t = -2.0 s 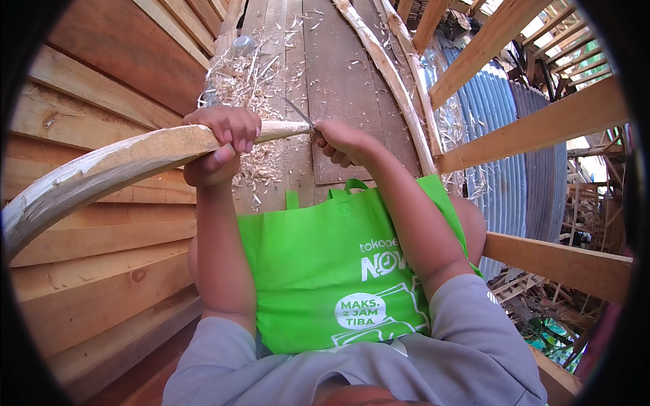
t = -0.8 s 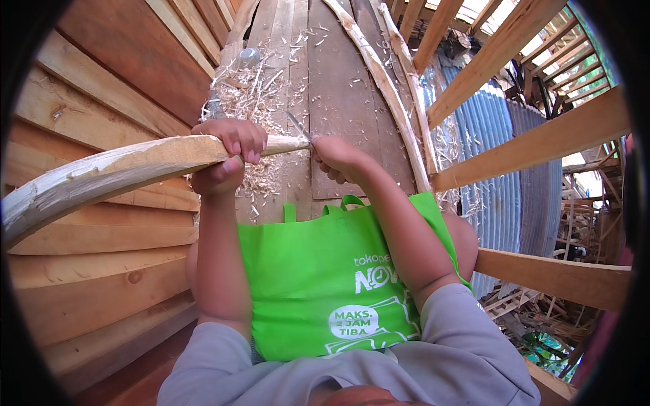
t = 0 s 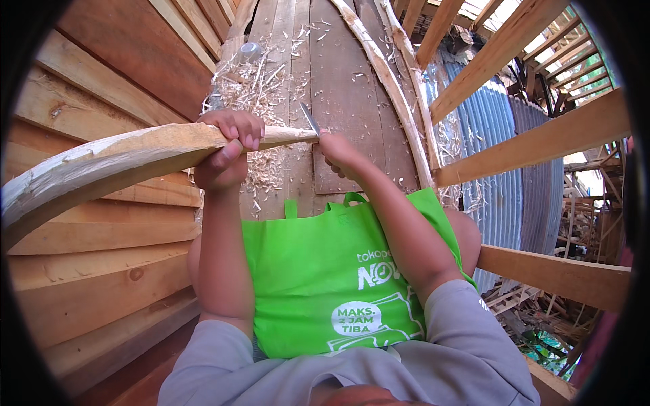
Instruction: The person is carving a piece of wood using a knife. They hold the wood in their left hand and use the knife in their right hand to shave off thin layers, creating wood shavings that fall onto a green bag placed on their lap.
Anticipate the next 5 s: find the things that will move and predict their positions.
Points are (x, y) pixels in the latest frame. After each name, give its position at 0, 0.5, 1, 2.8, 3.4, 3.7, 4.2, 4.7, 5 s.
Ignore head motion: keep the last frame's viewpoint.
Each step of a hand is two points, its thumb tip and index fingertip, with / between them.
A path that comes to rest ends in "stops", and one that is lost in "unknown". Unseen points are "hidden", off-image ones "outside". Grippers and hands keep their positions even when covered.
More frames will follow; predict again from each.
dark-handled carving knife: (316, 128) (321, 131) (311, 129) (292, 127) (289, 121) (290, 125) (407, 107) (325, 131) (317, 131)
right hand: (317, 134)/(314, 153) (317, 134)/(322, 153) (315, 139)/(311, 152) (295, 131)/(316, 153) (295, 122)/(315, 153) (296, 127)/(318, 153) (399, 107)/(379, 118) (331, 130)/(336, 149) (320, 138)/(318, 153)

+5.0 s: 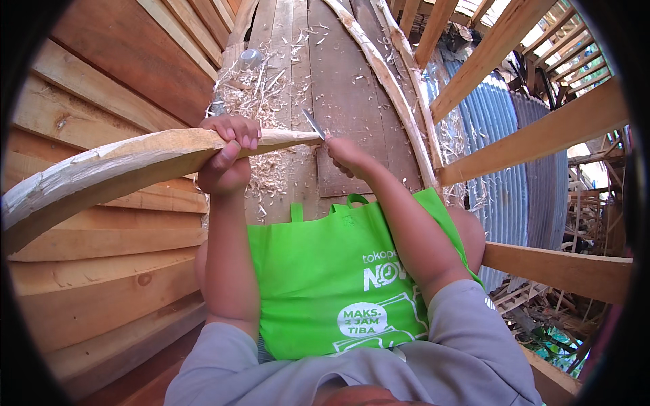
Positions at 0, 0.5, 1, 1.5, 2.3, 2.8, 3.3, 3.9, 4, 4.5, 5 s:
dark-handled carving knife: (321, 134) (311, 129) (301, 127) (295, 127) (309, 129) (298, 126) (303, 132) (304, 125) (301, 125) (352, 87) (322, 108)
left hand: (229, 152)/(226, 137) (229, 146)/(225, 131) (227, 148)/(222, 135) (229, 150)/(225, 134) (234, 145)/(231, 134) stops
right hand: (325, 141)/(322, 156) (322, 144)/(319, 156) (313, 143)/(305, 152) (305, 140)/(301, 156) (315, 130)/(317, 151) (302, 128)/(317, 156) (308, 130)/(320, 159) (310, 124)/(316, 154) (309, 124)/(316, 153) (343, 95)/(345, 123) (315, 114)/(320, 132)

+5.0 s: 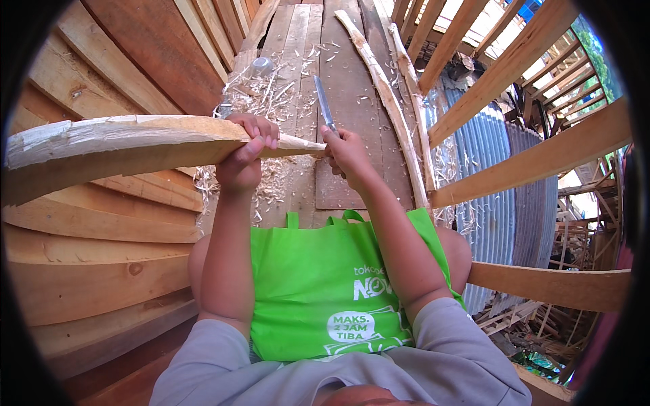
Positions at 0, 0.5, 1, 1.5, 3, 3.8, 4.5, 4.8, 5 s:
dark-handled carving knife: (330, 123) (307, 139) (304, 137) (307, 140) (308, 142) (310, 140) (310, 140) (338, 136) (326, 133)
right hand: (323, 128)/(325, 146) (314, 141)/(320, 165) (309, 137)/(322, 167) (312, 140)/(324, 170) (313, 142)/(327, 175) (315, 142)/(316, 161) (315, 140)/(329, 163) (330, 143)/(332, 153) (330, 141)/(329, 157)

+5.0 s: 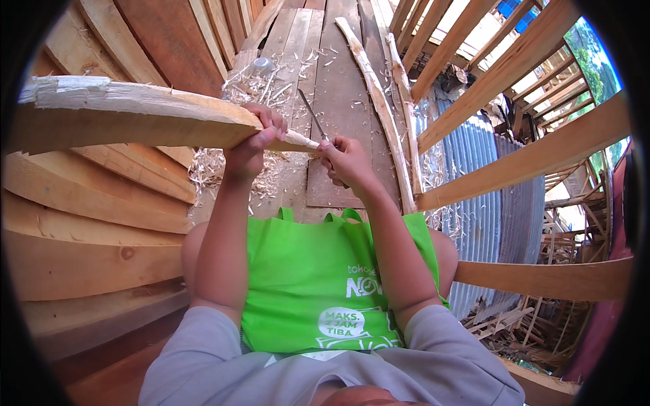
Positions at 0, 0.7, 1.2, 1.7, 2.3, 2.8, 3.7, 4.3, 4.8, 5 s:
long tapered wooden stick: (207, 122) (189, 115) (190, 116) (182, 119) (196, 118) (195, 115) (195, 118) (186, 127) (191, 124) (197, 117)
dark-handled carving knife: (322, 132) (305, 138) (299, 135) (299, 137) (317, 139) (329, 144) (326, 144) (299, 137) (307, 136) (331, 145)
left hand: (271, 134)/(266, 125) (250, 108)/(240, 103) (245, 102)/(237, 100) (239, 110)/(235, 107) (259, 120)/(252, 108) (257, 120)/(252, 110) (263, 116)/(253, 109) (249, 118)/(238, 114) (256, 115)/(245, 109) (262, 110)/(253, 104)
right hand: (325, 139)/(323, 155) (317, 141)/(314, 165) (314, 138)/(311, 159) (317, 143)/(314, 165) (327, 145)/(325, 160) (336, 151)/(335, 165) (335, 149)/(332, 169) (311, 140)/(307, 159) (316, 140)/(314, 152) (338, 155)/(334, 168)

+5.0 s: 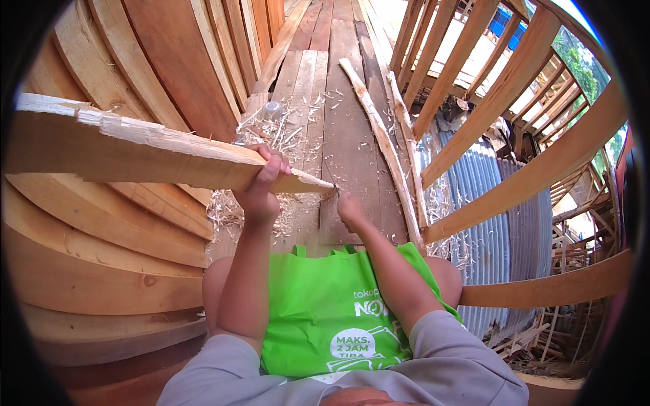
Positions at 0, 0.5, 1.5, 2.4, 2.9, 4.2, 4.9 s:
dark-handled carving knife: (336, 186) (324, 188) (311, 183) (320, 188) (317, 183) (327, 187) (336, 186)
left hand: (275, 161)/(267, 155) (264, 164)/(257, 158) (265, 174)/(262, 166) (270, 188)/(269, 175) (273, 176)/(268, 163) (269, 168)/(267, 161) (270, 159)/(266, 153)
right hand: (343, 195)/(339, 207) (332, 190)/(331, 209) (325, 187)/(326, 201) (333, 192)/(336, 204) (332, 187)/(334, 202) (337, 189)/(339, 205) (342, 189)/(339, 207)

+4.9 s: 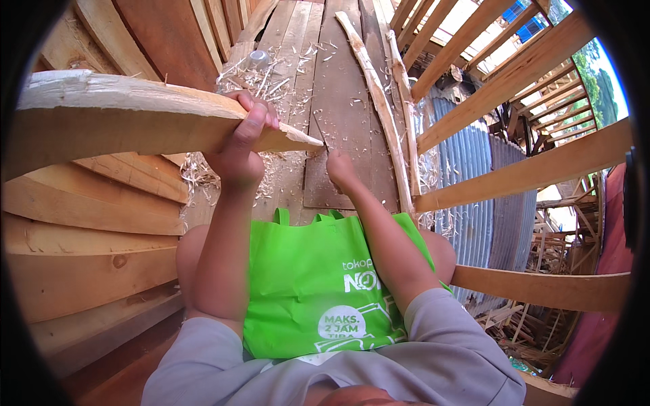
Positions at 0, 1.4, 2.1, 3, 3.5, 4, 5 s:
dark-handled carving knife: (325, 143) (320, 142) (330, 147) (310, 143) (308, 145) (304, 146) (297, 136)
left hand: (254, 109)/(250, 102) (242, 92)/(235, 98) (253, 111)/(250, 112) (249, 103)/(229, 102) (238, 103)/(230, 111) (240, 103)/(229, 110) (240, 93)/(234, 103)
right hand: (332, 147)/(327, 166) (325, 145)/(323, 159) (331, 151)/(332, 162) (321, 145)/(320, 159) (318, 147)/(314, 160) (318, 148)/(315, 163) (316, 142)/(313, 157)

